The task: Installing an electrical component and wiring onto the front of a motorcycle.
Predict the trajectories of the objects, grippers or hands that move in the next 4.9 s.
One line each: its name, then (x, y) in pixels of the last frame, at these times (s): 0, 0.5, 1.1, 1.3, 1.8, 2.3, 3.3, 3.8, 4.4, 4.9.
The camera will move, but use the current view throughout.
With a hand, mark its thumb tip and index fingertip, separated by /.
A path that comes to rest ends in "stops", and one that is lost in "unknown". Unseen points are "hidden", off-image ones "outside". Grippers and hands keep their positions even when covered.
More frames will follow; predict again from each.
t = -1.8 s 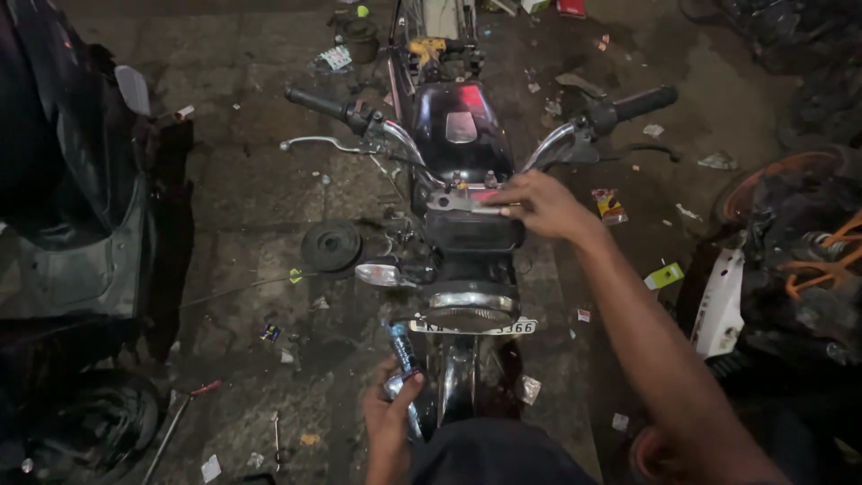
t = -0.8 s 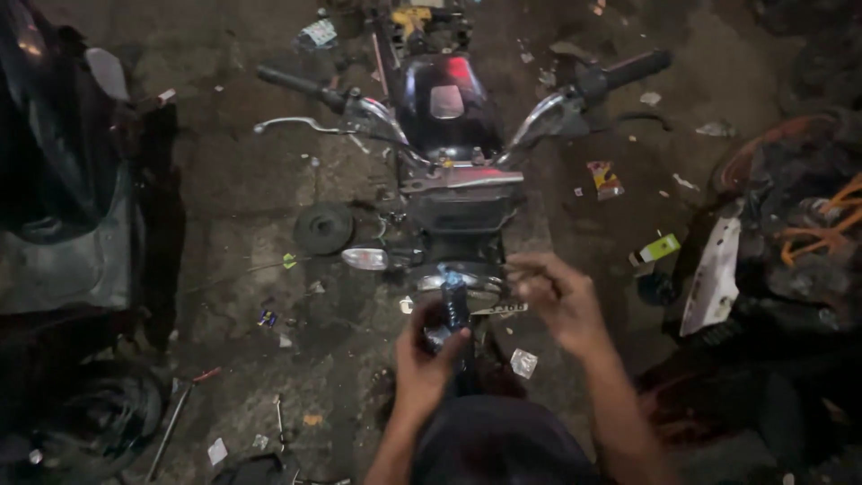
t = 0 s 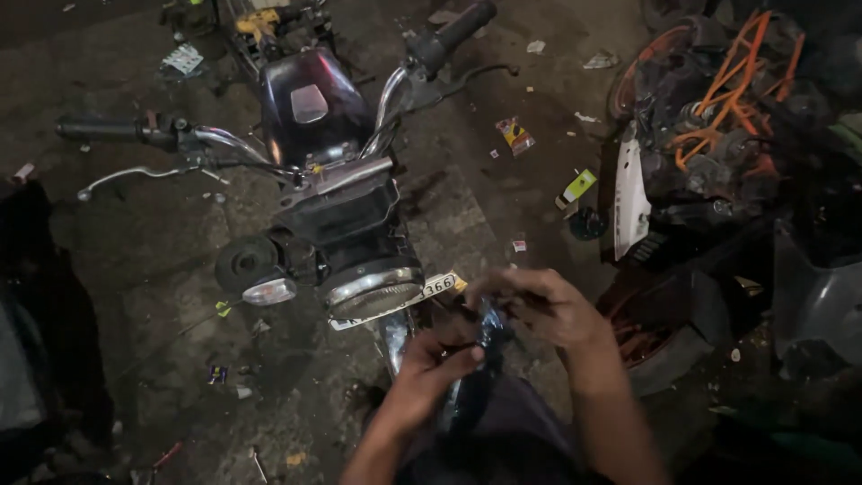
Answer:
black turn signal indicator with wires: (478, 357) (468, 360) (462, 371) (469, 375) (439, 335) (449, 340) (472, 341) (471, 345) (468, 351) (474, 356)
clear plastic wrapper: (485, 344) (472, 343) (469, 354) (475, 355) (441, 314) (455, 323) (478, 326) (477, 331) (478, 335) (484, 336)
left hand: (476, 353)/(484, 342) (478, 354)/(479, 345) (459, 374)/(475, 375) (468, 374)/(462, 383) (450, 354)/(422, 324) (464, 363)/(443, 325) (474, 365)/(470, 332) (476, 368)/(472, 337) (469, 371)/(463, 332) (482, 373)/(479, 355)
right hand: (511, 305)/(491, 283) (490, 302)/(496, 296) (484, 305)/(484, 293) (495, 310)/(491, 300) (482, 308)/(474, 299) (476, 290)/(494, 258) (501, 291)/(496, 288) (498, 315)/(496, 295) (501, 329)/(498, 312) (513, 316)/(510, 306)

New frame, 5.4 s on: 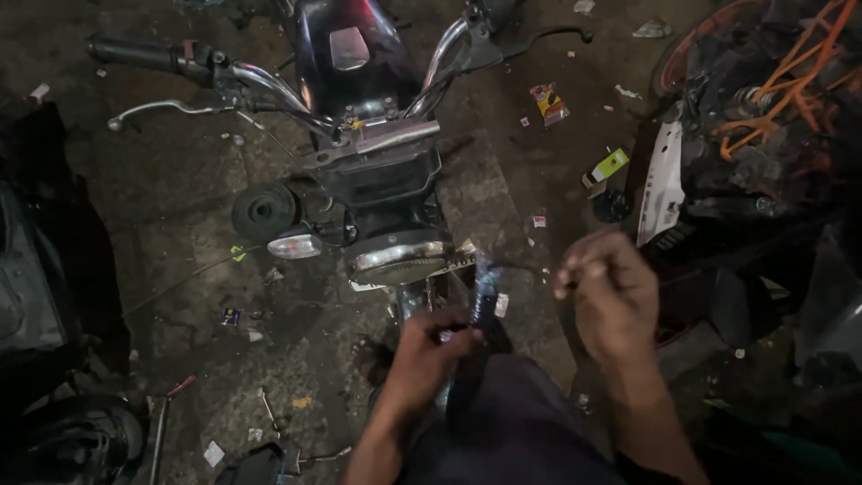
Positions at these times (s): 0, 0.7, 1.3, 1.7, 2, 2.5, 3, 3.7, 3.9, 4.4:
black turn signal indicator with wires: (478, 323) (476, 306) (472, 305) (474, 318) (488, 332) (438, 312) (442, 314) (449, 317) (433, 314) (424, 302)
clear plastic wrapper: (482, 299) (481, 285) (479, 284) (485, 301) (513, 329) (468, 304) (480, 252) (492, 231) (486, 257) (437, 328)
left hand: (475, 337)/(477, 323) (496, 351)/(474, 279) (496, 342)/(464, 279) (483, 358)/(466, 289) (479, 381)/(486, 295) (440, 334)/(410, 267) (458, 328)/(449, 277) (461, 349)/(447, 295) (451, 344)/(431, 291) (431, 312)/(394, 263)
right hand: (592, 264)/(583, 267) (501, 285)/(504, 269) (499, 294)/(499, 284) (523, 294)/(517, 259) (507, 307)/(501, 290) (488, 332)/(481, 328) (498, 256)/(475, 241) (494, 287)/(478, 225) (473, 286)/(456, 255) (433, 360)/(433, 348)

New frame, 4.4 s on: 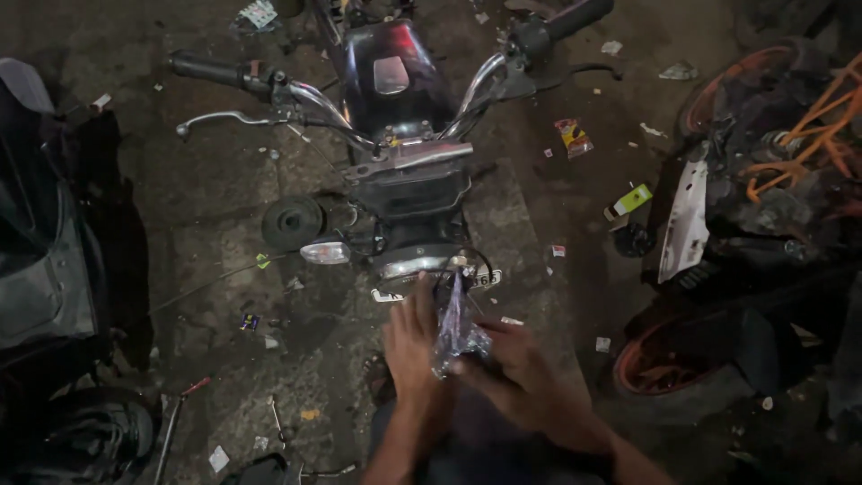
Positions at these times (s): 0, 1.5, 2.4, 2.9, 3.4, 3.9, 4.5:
black turn signal indicator with wires: (444, 317) (441, 338) (443, 334) (430, 324) (448, 343) (443, 352) (439, 347)
clear plastic wrapper: (459, 337) (475, 325) (477, 362) (466, 322) (476, 324) (472, 325) (460, 361)
left hand: (450, 327)/(418, 276) (416, 314)/(451, 302) (455, 332)/(460, 310) (454, 317)/(448, 309) (467, 351)/(454, 322) (439, 342)/(438, 303) (449, 338)/(440, 311)
right hand: (454, 367)/(454, 357) (481, 349)/(478, 327) (486, 308)/(485, 262) (463, 343)/(462, 334) (488, 344)/(465, 321) (475, 333)/(467, 317) (460, 337)/(454, 328)

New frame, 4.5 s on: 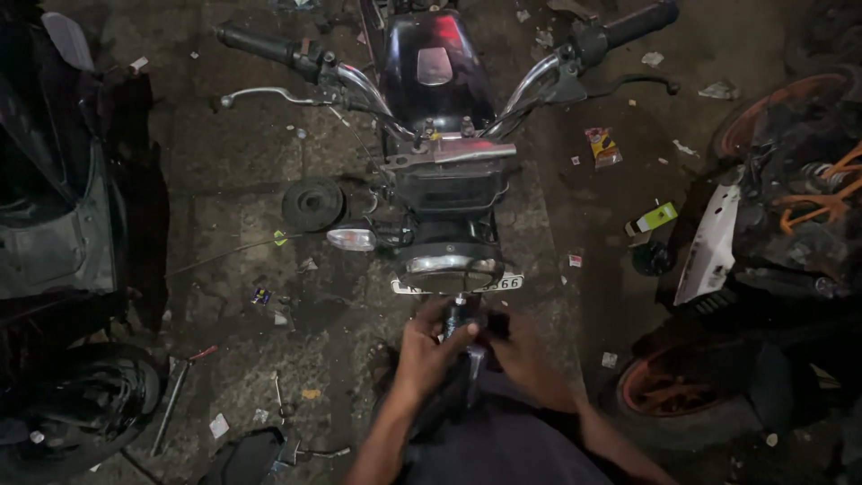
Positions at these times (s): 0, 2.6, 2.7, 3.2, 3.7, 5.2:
black turn signal indicator with wires: (461, 337) (480, 337) (483, 340) (505, 330) (540, 371) (468, 411)
left hand: (474, 329)/(467, 300) (482, 344)/(465, 323) (481, 342)/(462, 323) (524, 332)/(507, 309) (563, 351)/(523, 306) (516, 400)/(493, 376)
right hand: (482, 329)/(476, 320) (502, 336)/(501, 327) (502, 341)/(500, 330) (516, 316)/(516, 307) (559, 356)/(516, 290) (526, 388)/(509, 358)

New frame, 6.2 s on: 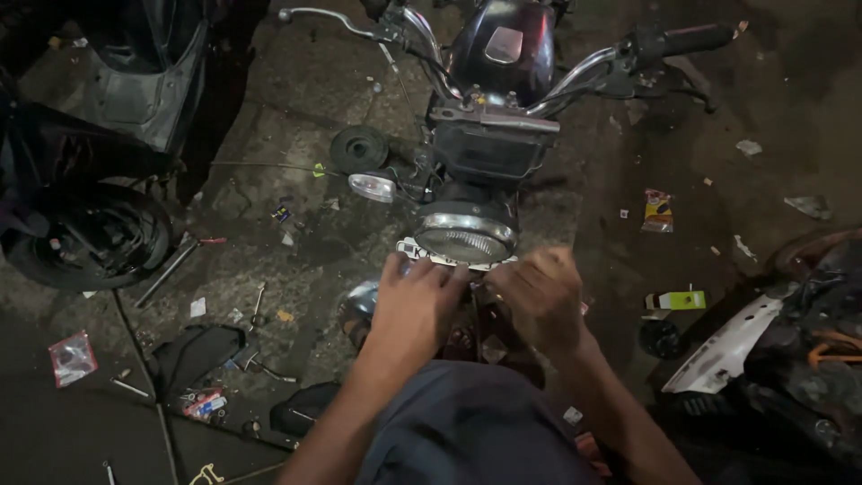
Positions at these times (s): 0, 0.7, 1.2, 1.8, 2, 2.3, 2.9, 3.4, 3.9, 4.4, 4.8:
black turn signal indicator with wires: (384, 299) (377, 310) (374, 305) (389, 279) (353, 262) (344, 272) (354, 274) (348, 279) (338, 282) (347, 280) (365, 306)
left hand: (450, 301)/(462, 266) (432, 314)/(438, 286) (437, 307)/(440, 285) (443, 321)/(457, 287) (411, 300)/(432, 271) (402, 294)/(419, 258) (408, 294)/(424, 255) (402, 291)/(415, 254) (400, 294)/(407, 251) (404, 302)/(419, 264) (421, 320)/(431, 273)
right hand: (491, 278)/(493, 274) (474, 298)/(469, 286) (457, 301)/(448, 293) (483, 302)/(470, 296) (478, 279)/(468, 266) (439, 285)/(439, 268) (444, 294)/(443, 271) (440, 291)/(432, 272) (433, 282)/(425, 273) (433, 295)/(426, 284) (443, 310)/(442, 296)

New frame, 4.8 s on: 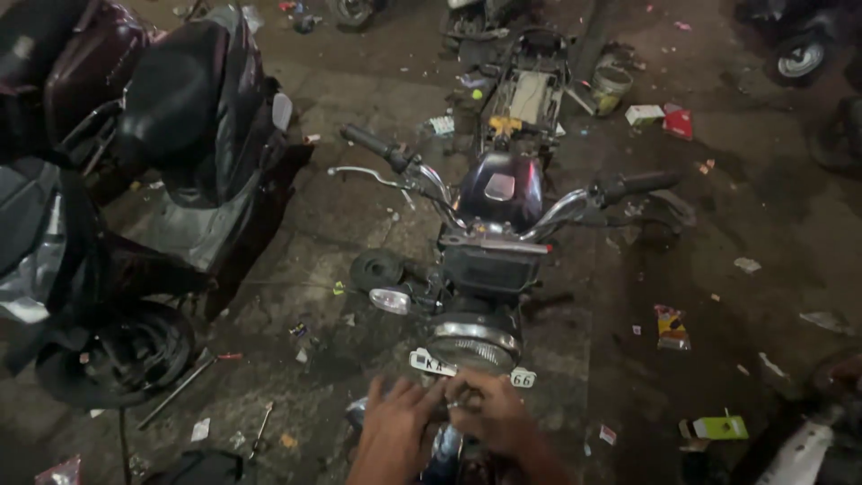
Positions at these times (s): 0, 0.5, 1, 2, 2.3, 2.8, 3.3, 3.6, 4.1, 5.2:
black turn signal indicator with wires: (380, 411) (438, 431) (443, 430) (451, 430) (449, 428) (446, 424) (433, 433) (439, 462) (439, 449) (451, 446)
left hand: (432, 427)/(442, 378) (436, 447)/(433, 383) (436, 447)/(437, 378) (443, 454)/(446, 382) (442, 455)/(446, 385) (439, 450)/(445, 389) (439, 401)/(435, 379) (456, 404)/(458, 412) (447, 398)/(449, 398) (449, 397)/(447, 381)
right hand: (454, 416)/(453, 402) (456, 417)/(453, 409) (461, 415)/(456, 408) (469, 426)/(459, 415) (469, 437)/(463, 422) (478, 437)/(478, 424) (477, 428)/(480, 416) (476, 424)/(482, 412) (470, 413)/(482, 391) (483, 408)/(479, 392)

